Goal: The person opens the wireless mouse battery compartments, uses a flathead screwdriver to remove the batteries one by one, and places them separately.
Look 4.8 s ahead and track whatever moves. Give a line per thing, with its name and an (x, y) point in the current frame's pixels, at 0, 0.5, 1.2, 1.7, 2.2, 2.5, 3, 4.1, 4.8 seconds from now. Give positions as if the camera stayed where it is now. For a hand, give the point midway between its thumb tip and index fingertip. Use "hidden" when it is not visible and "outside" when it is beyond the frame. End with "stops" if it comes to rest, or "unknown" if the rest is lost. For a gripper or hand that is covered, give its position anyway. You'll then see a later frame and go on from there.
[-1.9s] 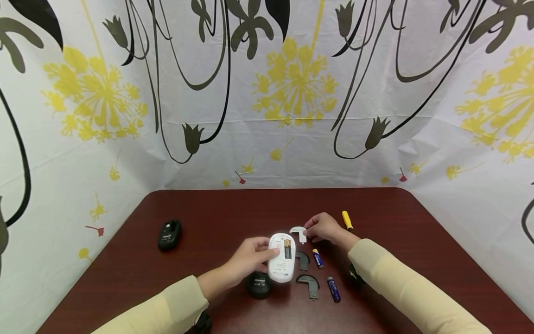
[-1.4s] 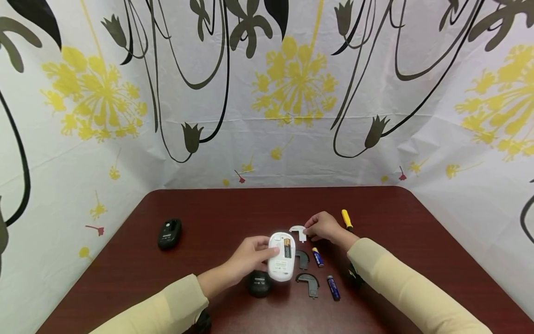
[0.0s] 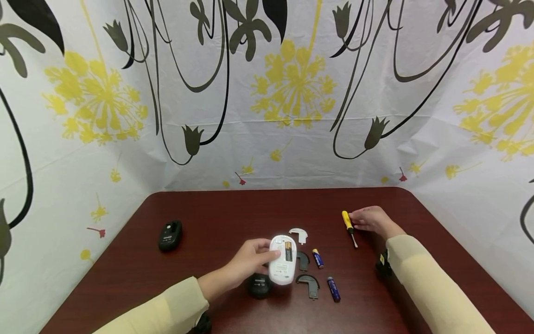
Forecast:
yellow-handled screwdriver: (350, 228) (348, 228) (349, 227) (342, 220) (322, 215) (313, 210) (299, 223) stops
black and copper battery: (289, 251) (289, 252) (289, 252) (288, 252) (290, 253) (290, 253) (290, 252) (290, 257) (290, 263)
right hand: (355, 216) (351, 220) (353, 218) (346, 208) (329, 199) (321, 195) (306, 213) (303, 208) (307, 209)

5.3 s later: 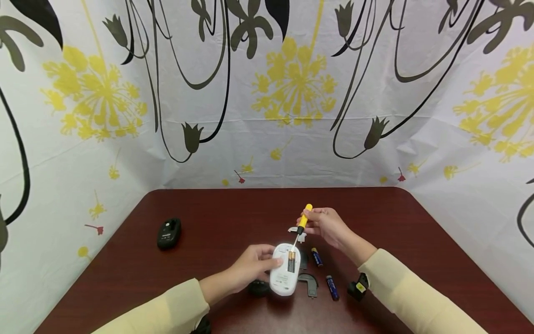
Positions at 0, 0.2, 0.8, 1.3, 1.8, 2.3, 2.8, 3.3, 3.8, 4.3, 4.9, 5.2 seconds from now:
yellow-handled screwdriver: (301, 227) (301, 230) (299, 229) (293, 231) (295, 221) (321, 208) (338, 214) (339, 225) (338, 231) (341, 232) (347, 234) (347, 234)
right hand: (307, 214) (306, 216) (305, 220) (299, 221) (305, 208) (326, 194) (339, 199) (340, 211) (341, 222) (341, 224) (343, 217) (323, 214)

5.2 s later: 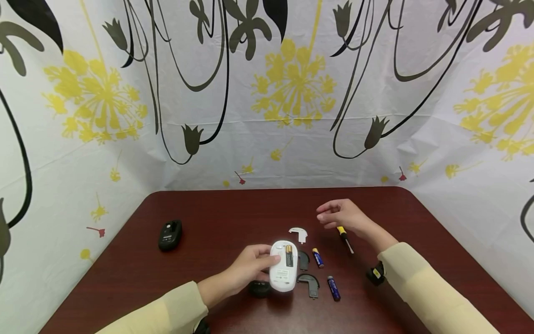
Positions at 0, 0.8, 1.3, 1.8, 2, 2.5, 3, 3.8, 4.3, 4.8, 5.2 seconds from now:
white wireless mouse: (284, 266) (285, 269) (286, 274) (287, 274) (287, 273) (285, 274) (282, 270) (249, 235) (232, 229) (224, 230) (222, 229)
black and copper battery: (289, 256) (291, 258) (292, 263) (293, 263) (293, 260) (305, 224) (317, 222) (318, 233) stops
left hand: (286, 255) (288, 258) (289, 263) (290, 264) (290, 263) (289, 264) (285, 261) (251, 228) (234, 221) (227, 224) (225, 223)
right hand: (324, 215) (298, 245) (296, 256) (297, 257) (297, 251) (308, 217) (322, 216) (323, 228) (321, 231) stops

